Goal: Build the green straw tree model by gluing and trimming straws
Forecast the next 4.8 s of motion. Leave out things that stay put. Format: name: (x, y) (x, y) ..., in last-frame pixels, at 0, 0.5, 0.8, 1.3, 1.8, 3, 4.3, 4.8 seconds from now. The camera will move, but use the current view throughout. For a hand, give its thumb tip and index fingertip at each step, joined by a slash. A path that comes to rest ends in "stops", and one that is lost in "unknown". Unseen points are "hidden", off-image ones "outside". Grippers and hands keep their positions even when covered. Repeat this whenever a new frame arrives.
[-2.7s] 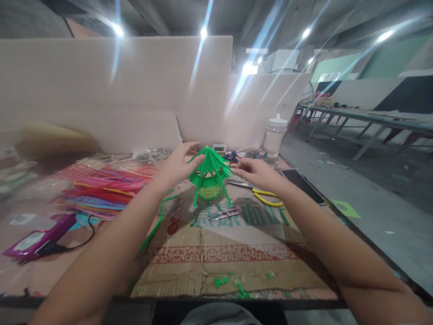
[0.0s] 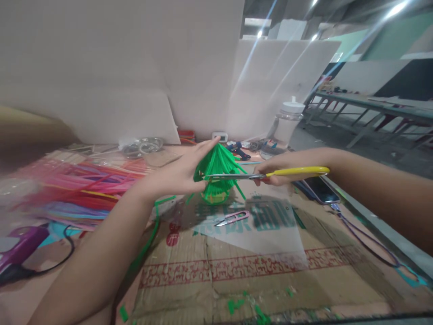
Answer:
green straw tree model: (219, 173) (219, 174) (220, 173) (222, 174) (221, 174) (227, 178) (212, 186) (204, 180)
scissors with yellow and red handles: (267, 175) (265, 180) (262, 178) (258, 179) hidden (278, 161) (275, 178) (272, 192)
left hand: (206, 182)/(221, 138) (210, 183)/(222, 139) (212, 183)/(222, 140) (211, 183)/(226, 141) (212, 184)/(224, 141) (220, 174)/(229, 145) (225, 155)/(219, 152) (219, 144)/(207, 150)
right hand: (268, 186)/(261, 187) (260, 180)/(260, 181) (259, 181)/(255, 179) (268, 184)/(255, 191) unknown

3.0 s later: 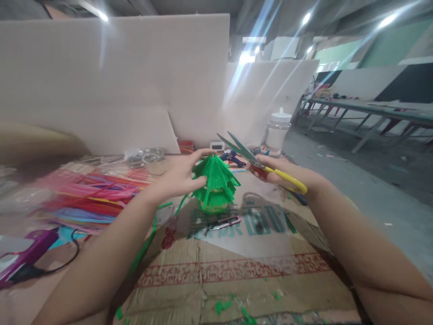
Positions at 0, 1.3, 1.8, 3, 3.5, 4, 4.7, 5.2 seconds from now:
green straw tree model: (214, 183) (202, 191) (195, 186) (193, 184) stops
scissors with yellow and red handles: (262, 167) (260, 186) (256, 198) (251, 194) (243, 192) (236, 189) (231, 195) (239, 199)
left hand: (208, 180)/(217, 154) (211, 163)/(209, 160) (207, 153)/(199, 159) (199, 178)/(199, 152) (182, 195)/(191, 153) stops
right hand: (268, 178)/(249, 172) (261, 197)/(248, 195) (259, 213)/(250, 209) (257, 206)/(246, 204) unknown

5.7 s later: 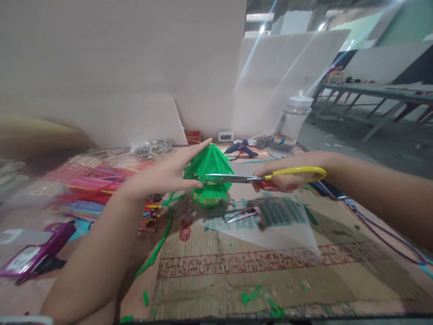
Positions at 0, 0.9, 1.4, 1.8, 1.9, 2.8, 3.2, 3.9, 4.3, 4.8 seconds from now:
green straw tree model: (211, 174) (212, 174) (211, 175) (212, 174) (212, 174) (211, 174) (216, 175) (218, 178) (225, 177) (225, 176)
scissors with yellow and red handles: (264, 179) (260, 178) (256, 180) (257, 180) (257, 180) (261, 184) (273, 170) (262, 184) (284, 200) (284, 200)
left hand: (203, 184)/(210, 141) (204, 184)/(211, 141) (203, 184)/(210, 140) (203, 184)/(211, 140) (203, 184)/(211, 140) (206, 189)/(211, 139) (202, 178)/(215, 141) (201, 165)/(213, 154) (228, 183)/(221, 140) (215, 184)/(208, 161)
right hand: (267, 187)/(259, 192) (263, 187)/(255, 188) (259, 189)/(253, 189) (259, 191)/(256, 188) unknown

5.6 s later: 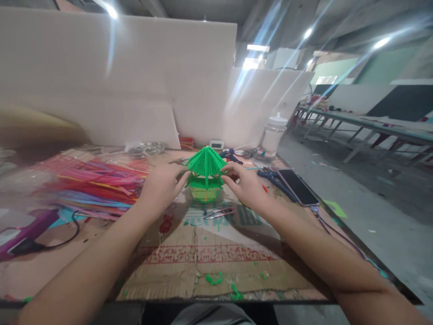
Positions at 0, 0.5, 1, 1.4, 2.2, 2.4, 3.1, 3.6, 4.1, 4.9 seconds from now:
green straw tree model: (206, 174) (206, 174) (205, 175) (207, 175) (209, 177) (205, 175) (192, 169) stops
scissors with yellow and red handles: (262, 189) (262, 189) (262, 189) (262, 189) (244, 190) (249, 183) (244, 180) (254, 181) (239, 196) (240, 188)
left hand: (190, 173)/(189, 173) (186, 176)/(189, 171) (200, 180)/(199, 191) (192, 185)/(199, 180) (213, 158)/(213, 151) (209, 156)/(208, 149) (194, 149)/(193, 145) (193, 148)/(191, 144) (194, 147)/(190, 145) (197, 148)/(189, 148)
right hand: (223, 177)/(222, 174) (227, 170)/(228, 172) (223, 171)/(220, 160) (225, 171)/(220, 161) (246, 193)/(239, 181) (248, 184)/(246, 176) (245, 192)/(240, 189) (251, 193)/(246, 186) (246, 196)/(234, 191) (195, 173)/(202, 176)

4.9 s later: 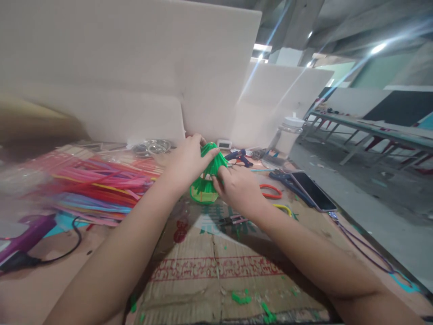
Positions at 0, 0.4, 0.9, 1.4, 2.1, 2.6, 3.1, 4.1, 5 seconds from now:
green straw tree model: (207, 173) (207, 174) (209, 174) (209, 174) (209, 175) (208, 175) (208, 176) (210, 179) (212, 182)
right hand: (214, 177)/(221, 179) (221, 177)/(222, 183) (227, 185)/(223, 180) (226, 191)/(227, 186) (230, 174)/(226, 171) (227, 186)/(230, 180) (225, 181)/(223, 182) (226, 182)/(228, 179) (215, 211)/(226, 186)

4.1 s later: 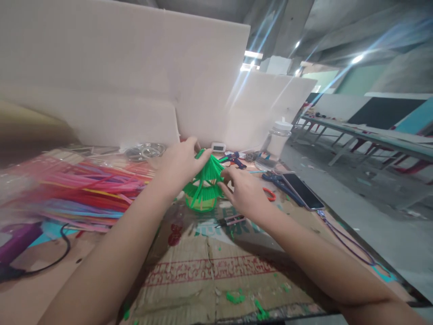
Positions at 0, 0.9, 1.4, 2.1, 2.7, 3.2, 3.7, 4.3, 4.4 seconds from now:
scissors with yellow and red handles: (265, 198) (265, 198) (265, 198) (265, 198) (265, 198) (265, 198) (265, 198) (253, 199) (255, 197)
left hand: (210, 151)/(199, 154) (211, 150)/(201, 156) (212, 150)/(202, 156) (214, 161)/(215, 158) (216, 157)/(214, 150) (214, 158)/(212, 150) (207, 155)/(212, 149) (204, 151)/(207, 147) (203, 151)/(207, 147)
right hand: (219, 184)/(222, 181) (209, 212)/(220, 187) (227, 186)/(225, 191) (217, 193)/(220, 196) (229, 181)/(234, 182) (229, 182)/(229, 184) (221, 194)/(227, 195) (261, 202)/(249, 194) unknown

